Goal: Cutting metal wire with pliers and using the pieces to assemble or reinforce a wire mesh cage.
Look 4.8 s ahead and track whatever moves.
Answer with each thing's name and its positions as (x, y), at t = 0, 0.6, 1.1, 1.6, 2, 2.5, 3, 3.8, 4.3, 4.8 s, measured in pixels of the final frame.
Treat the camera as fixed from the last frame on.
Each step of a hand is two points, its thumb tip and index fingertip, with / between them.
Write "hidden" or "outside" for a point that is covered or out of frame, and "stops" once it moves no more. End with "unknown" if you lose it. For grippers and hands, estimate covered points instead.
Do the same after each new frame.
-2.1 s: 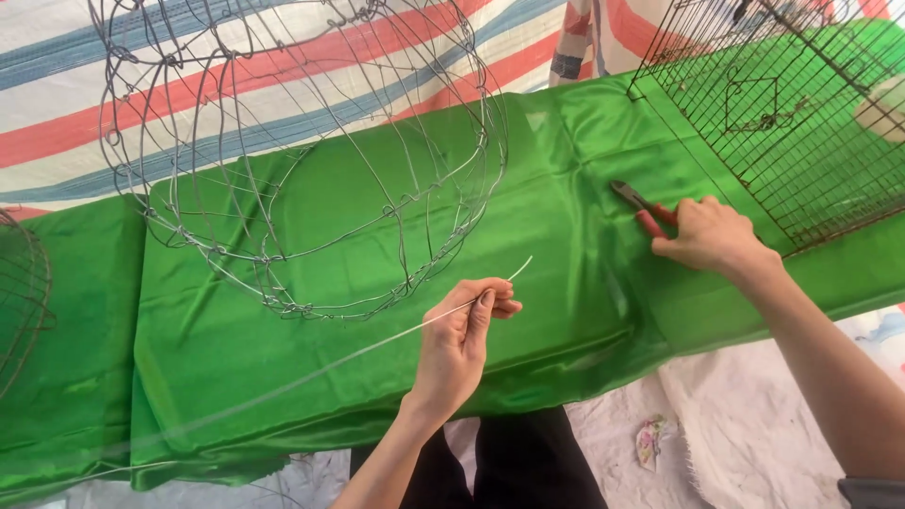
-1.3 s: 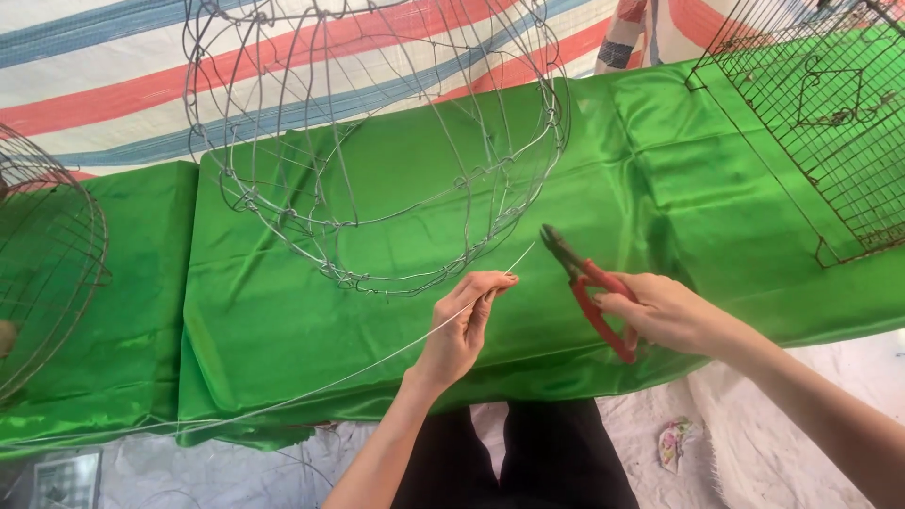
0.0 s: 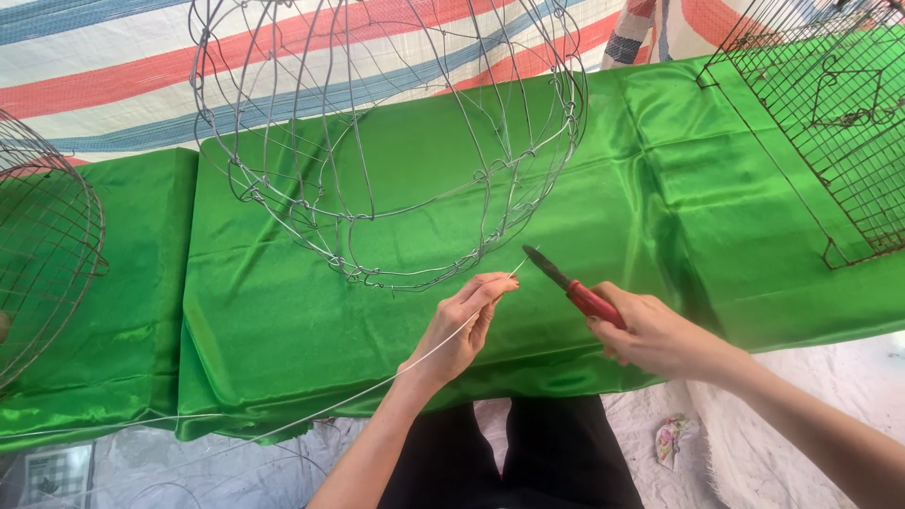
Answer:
red-handled cutting pliers: (580, 294) (565, 292) (584, 297) (564, 319) (561, 309) (563, 308) (564, 308) (557, 315) (576, 310) (559, 314)
long strand of metal wire: (353, 397) (335, 382) (307, 379) (353, 378) (356, 387) (356, 393) (335, 399) (358, 402) (357, 410) (357, 393)
left hand: (492, 298)/(517, 291) (493, 297)/(515, 294) (496, 308)/(513, 297) (471, 293)/(491, 283) (473, 303)/(494, 289) (475, 304)/(494, 290) (474, 306)/(493, 293) stops
right hand: (594, 326)/(587, 317) (595, 309)/(597, 277) (597, 331)/(586, 285) (595, 309)/(538, 325) (588, 300)/(532, 316) (586, 306)/(533, 319) (583, 311)/(534, 320) (566, 347)/(562, 313) (584, 331)/(569, 317) (577, 336)/(549, 287)

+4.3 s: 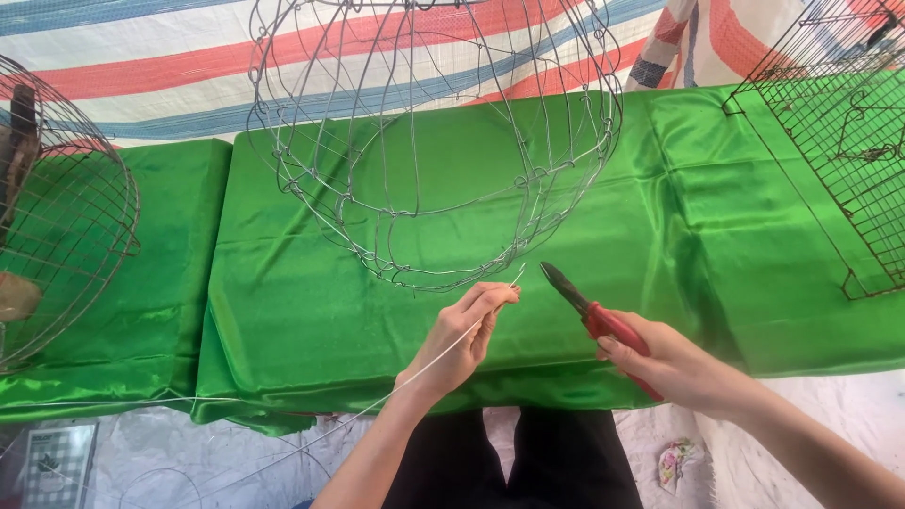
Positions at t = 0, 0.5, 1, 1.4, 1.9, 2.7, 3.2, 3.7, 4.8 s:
red-handled cutting pliers: (597, 320) (582, 322) (577, 326) (578, 326) (577, 305) (643, 289) (717, 35) (656, 47) (463, 21)
long strand of metal wire: (379, 402) (379, 385) (351, 404) (352, 402) (326, 355) (388, 371) (145, 59) outside outside
round silver wire cage frame: (434, 110) (434, 110) (434, 110) (434, 110) (434, 110) (434, 110) (434, 110) (430, 85) (251, 97)
left hand: (497, 311)/(517, 299) (498, 314)/(517, 304) (493, 319)/(517, 310) (494, 317)/(518, 308) (504, 289)/(524, 289) (486, 323)/(501, 328) outside/(123, 48) (180, 13)/(240, 56) outside
right hand: (604, 341)/(588, 328) (599, 344)/(571, 296) (594, 349)/(564, 303) (594, 351)/(563, 323) (585, 305)/(574, 289) (679, 307)/(626, 273) (731, 12)/(716, 4) (670, 35)/(648, 23) (458, 3)/(445, 9)

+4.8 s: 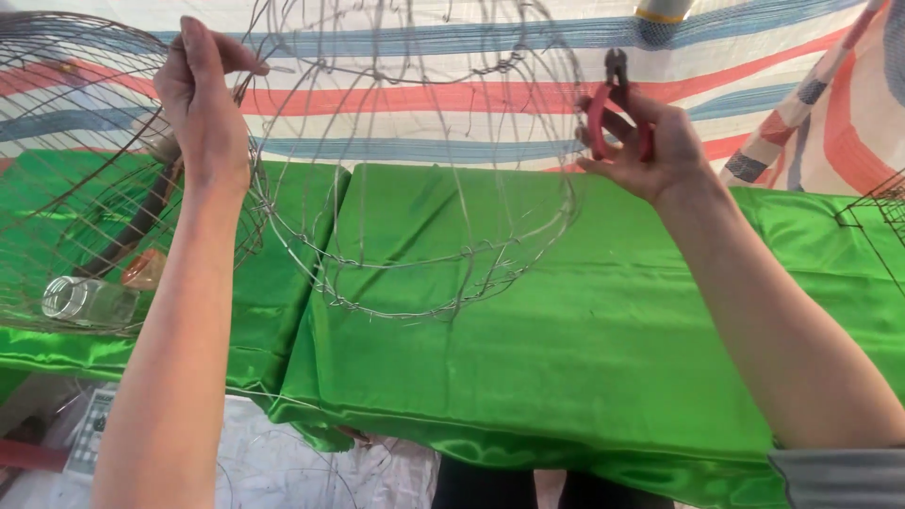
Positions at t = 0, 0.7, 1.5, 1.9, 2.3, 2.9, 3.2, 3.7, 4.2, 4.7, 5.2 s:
red-handled cutting pliers: (619, 107) (705, 170) (748, 258) (735, 265) (726, 287) (752, 345) (733, 329) (743, 315) (738, 311) (735, 313) (739, 328)
long strand of metal wire: (149, 51) (95, 85) (225, 83) (369, 109) (499, 132) (657, 160) (652, 182) (625, 128) (601, 134) (598, 151) (635, 205)
round silver wire cage frame: (413, 141) (385, 171) (390, 162) (388, 162) (375, 163) (436, 166) stops
left hand: (184, 27)/(244, 62) (190, 66)/(227, 99) (207, 40)/(230, 54) (179, 20)/(213, 41) (134, 23)/(212, 95) (732, 221)/(744, 230) (701, 229)/(717, 232) (698, 222)/(718, 224) (695, 229)/(715, 232) (702, 236)/(720, 240) (714, 255)/(734, 246)
right hand: (618, 92)/(605, 95) (710, 158)/(696, 157) (761, 250)/(736, 238) (745, 259)/(720, 248) (735, 290)/(719, 271) (751, 363)/(746, 320) (724, 347)/(736, 307) (736, 331)/(744, 291) (741, 326)/(738, 285) (740, 330)/(733, 289) (742, 342)/(738, 302)

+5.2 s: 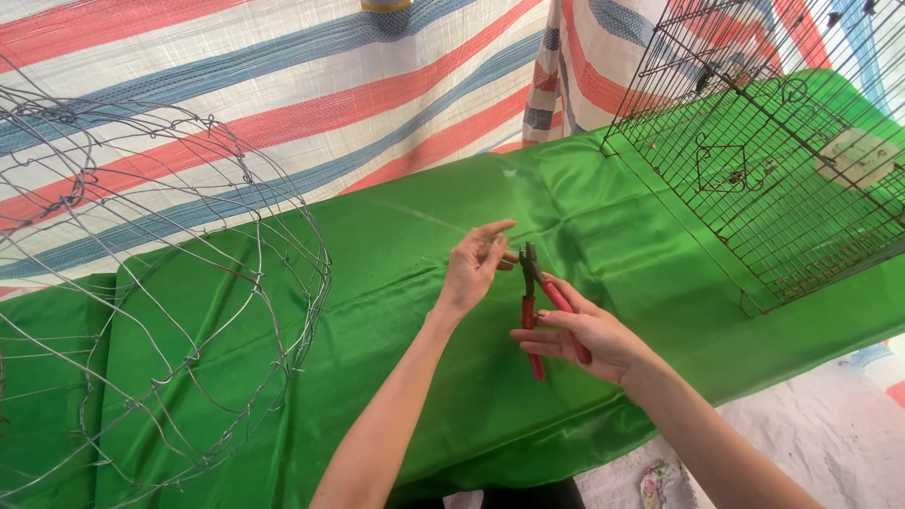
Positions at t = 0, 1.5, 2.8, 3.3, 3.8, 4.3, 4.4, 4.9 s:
red-handled cutting pliers: (540, 303) (599, 305) (579, 297) (570, 306) (569, 311) stops
long strand of metal wire: (417, 215) (393, 277) (390, 277) stops
left hand: (504, 237)/(517, 222) (538, 264)/(565, 245) (536, 255)/(539, 253) (534, 263)/(534, 264) (532, 266)/(532, 267) stops
right hand: (542, 319)/(536, 275) (596, 317)/(598, 282) (560, 302)/(566, 269) (553, 312)/(563, 282) (550, 315)/(561, 285) (553, 322)/(562, 293) (556, 322)/(565, 300) (561, 322)/(563, 319)

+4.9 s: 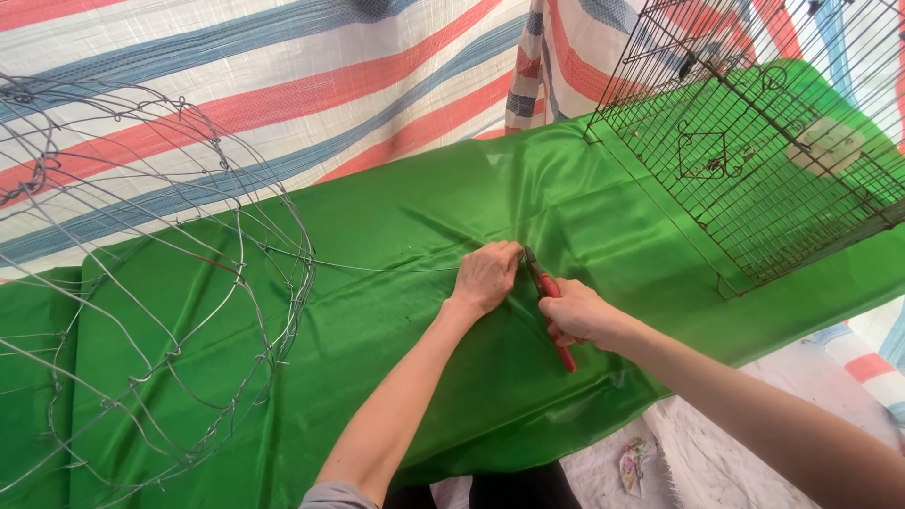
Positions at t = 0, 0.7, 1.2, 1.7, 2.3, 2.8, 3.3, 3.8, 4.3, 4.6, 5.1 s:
red-handled cutting pliers: (552, 303) (550, 304) (551, 306) (561, 309) (557, 313) (551, 319) (542, 323) stops
left hand: (516, 256)/(516, 259) (518, 258)/(515, 262) (514, 258)/(515, 259) (519, 265)/(521, 265) (513, 268)/(515, 269) (511, 276)/(511, 280) (510, 284)/(506, 289) (511, 283)/(509, 292) (511, 283)/(505, 292) (510, 283)/(505, 292) (505, 284)/(505, 284)
right hand: (546, 308)/(547, 305) (547, 307)/(550, 297) (545, 314)/(546, 297) (557, 327)/(549, 308) (547, 334)/(541, 313) (549, 336)/(540, 324) (539, 338)/(533, 323) (539, 337)/(533, 325) (542, 337)/(537, 322) (541, 343)/(532, 329) (528, 343)/(525, 332)

